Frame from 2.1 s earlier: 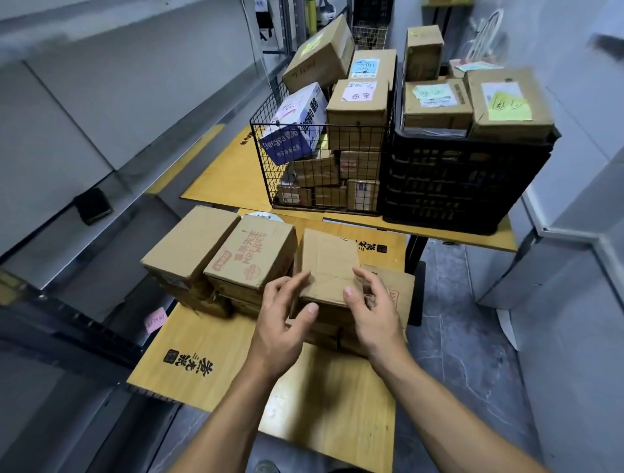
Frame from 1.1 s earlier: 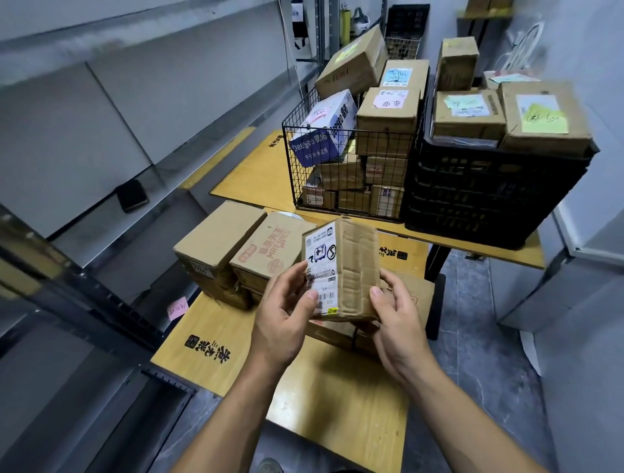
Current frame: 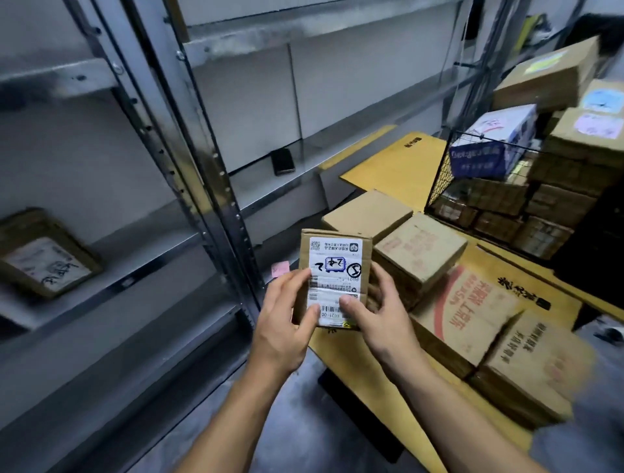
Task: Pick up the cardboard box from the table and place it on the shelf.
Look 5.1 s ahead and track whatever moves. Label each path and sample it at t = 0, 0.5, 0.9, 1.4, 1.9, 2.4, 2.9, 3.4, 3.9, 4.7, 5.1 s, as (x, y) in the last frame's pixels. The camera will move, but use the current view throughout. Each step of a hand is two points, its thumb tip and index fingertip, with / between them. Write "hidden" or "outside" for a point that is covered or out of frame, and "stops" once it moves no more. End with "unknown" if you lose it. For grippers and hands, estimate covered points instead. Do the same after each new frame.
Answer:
small cardboard box with white label: (334, 278) (185, 270) (144, 253) (125, 212) (118, 205) (131, 214) stops
left hand: (316, 306)/(308, 269) (171, 306)/(161, 270) (105, 302)/(105, 280) (97, 264)/(90, 244) (98, 249)/(91, 234) (105, 250)/(97, 236) (99, 260)/(94, 246) (112, 289)/(110, 269) (228, 283)/(234, 261) (397, 251)/(399, 234) (406, 262)/(406, 244)
right hand: (339, 300)/(361, 259) (197, 289)/(211, 250) (157, 269)/(167, 232) (138, 226)/(143, 197) (125, 213)/(132, 193) (141, 227)/(148, 209) (146, 233)/(153, 211) (160, 278)/(175, 266) (272, 293)/(290, 280) (415, 264)/(425, 254) (429, 272)/(440, 263)

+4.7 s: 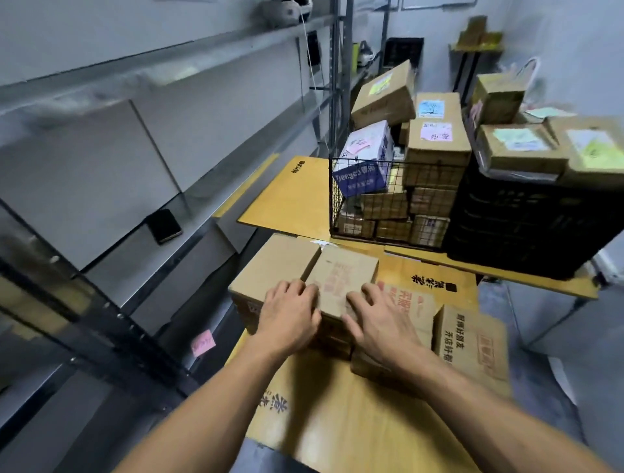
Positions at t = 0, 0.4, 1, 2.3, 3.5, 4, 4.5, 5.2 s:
narrow cardboard box with red print: (341, 280) (349, 286) (372, 278) (318, 261) hidden hidden hidden hidden
left hand: (321, 303)/(317, 281) (334, 312)/(328, 289) (351, 290)/(343, 271) (307, 327)/(296, 285) unknown
right hand: (343, 311)/(348, 294) (358, 311)/(364, 296) (399, 304)/(402, 284) (327, 307)/(349, 257) unknown

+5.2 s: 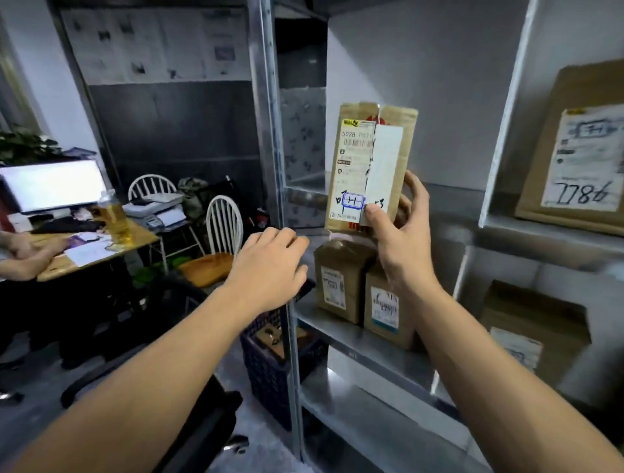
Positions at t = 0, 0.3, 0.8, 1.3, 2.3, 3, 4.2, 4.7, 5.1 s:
narrow cardboard box with red print: (371, 170) (350, 119) (341, 142) (331, 146) hidden hidden hidden hidden hidden
left hand: (306, 262)/(303, 235) (305, 216)/(304, 195) (305, 196)/(310, 177) (294, 196)/(304, 177) (523, 279)/(556, 242) unknown
right hand: (371, 205)/(404, 171) (354, 148)/(379, 121) (342, 162)/(369, 135) (331, 164)/(354, 139) (619, 310)/outside unknown

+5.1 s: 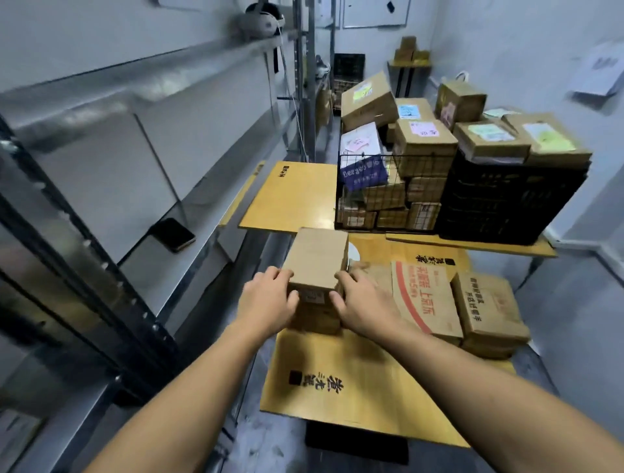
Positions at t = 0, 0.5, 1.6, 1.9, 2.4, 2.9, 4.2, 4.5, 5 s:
plain cardboard box with blue-and-white label: (316, 263) (317, 267) (335, 235) (327, 242) (316, 273) (251, 367) hidden hidden hidden
left hand: (296, 285)/(291, 268) (297, 273)/(291, 256) (319, 255)/(315, 238) (307, 260)/(299, 242) (311, 299)/(296, 278) (264, 422)/(232, 404) unknown
right hand: (330, 289)/(336, 274) (323, 270)/(332, 258) (345, 251)/(353, 233) (357, 255)/(355, 243) (360, 274)/(349, 260) (292, 385)/(282, 336) unknown

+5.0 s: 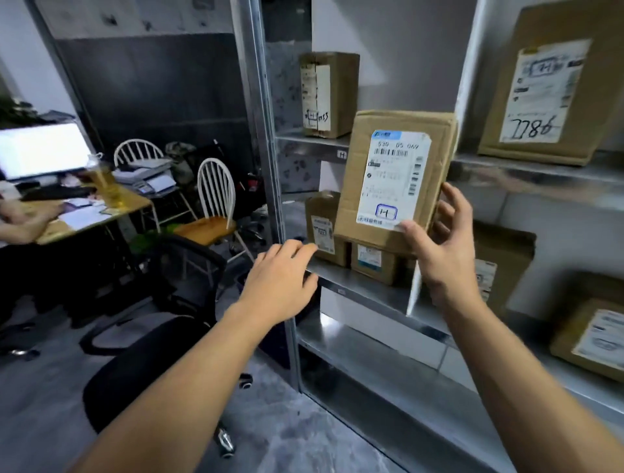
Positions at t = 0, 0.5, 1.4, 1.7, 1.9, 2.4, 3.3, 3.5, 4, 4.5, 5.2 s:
plain cardboard box with blue-and-white label: (395, 181) (393, 64) (395, 91) (388, 90) (388, 90) (388, 90) hidden hidden hidden hidden hidden
left hand: (315, 269)/(314, 239) (315, 181)/(320, 157) (329, 142)/(328, 118) (323, 153)/(325, 129) (321, 162)/(325, 140) (369, 236)/(383, 215) unknown
right hand: (404, 219)/(443, 180) (395, 106)/(438, 67) (409, 119)/(443, 77) (406, 117)/(443, 81) (389, 137)/(410, 113) (425, 265)/(447, 252) unknown

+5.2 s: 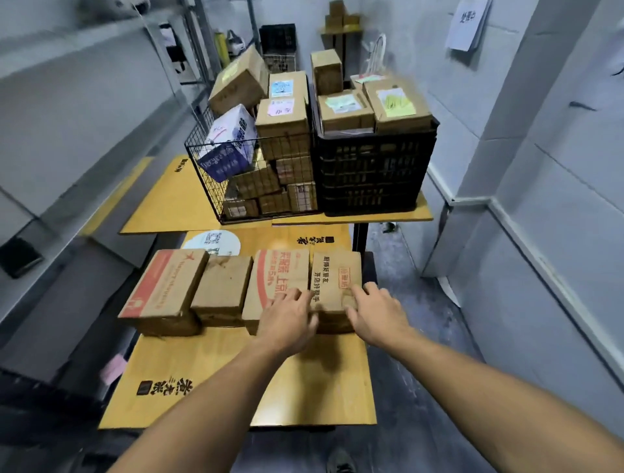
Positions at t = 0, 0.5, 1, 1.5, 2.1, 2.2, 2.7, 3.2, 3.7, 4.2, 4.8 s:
cardboard box with black Chinese lettering: (336, 285) (337, 284) (347, 278) (342, 272) (341, 262) (336, 261) (298, 277) (196, 312) outside hidden hidden
left hand: (318, 310)/(312, 290) (325, 298)/(318, 280) (331, 293)/(331, 275) (324, 284)/(310, 268) (311, 275)/(302, 253) (305, 275)/(295, 255) (284, 295)/(267, 268) (187, 344)/(150, 318) outside unknown
right hand: (346, 304)/(351, 288) (341, 298)/(351, 278) (356, 291)/(366, 270) (364, 289)/(361, 266) (357, 272)/(368, 255) (361, 273)/(365, 256) (335, 283)/(329, 259) (226, 312)/(220, 282) outside unknown

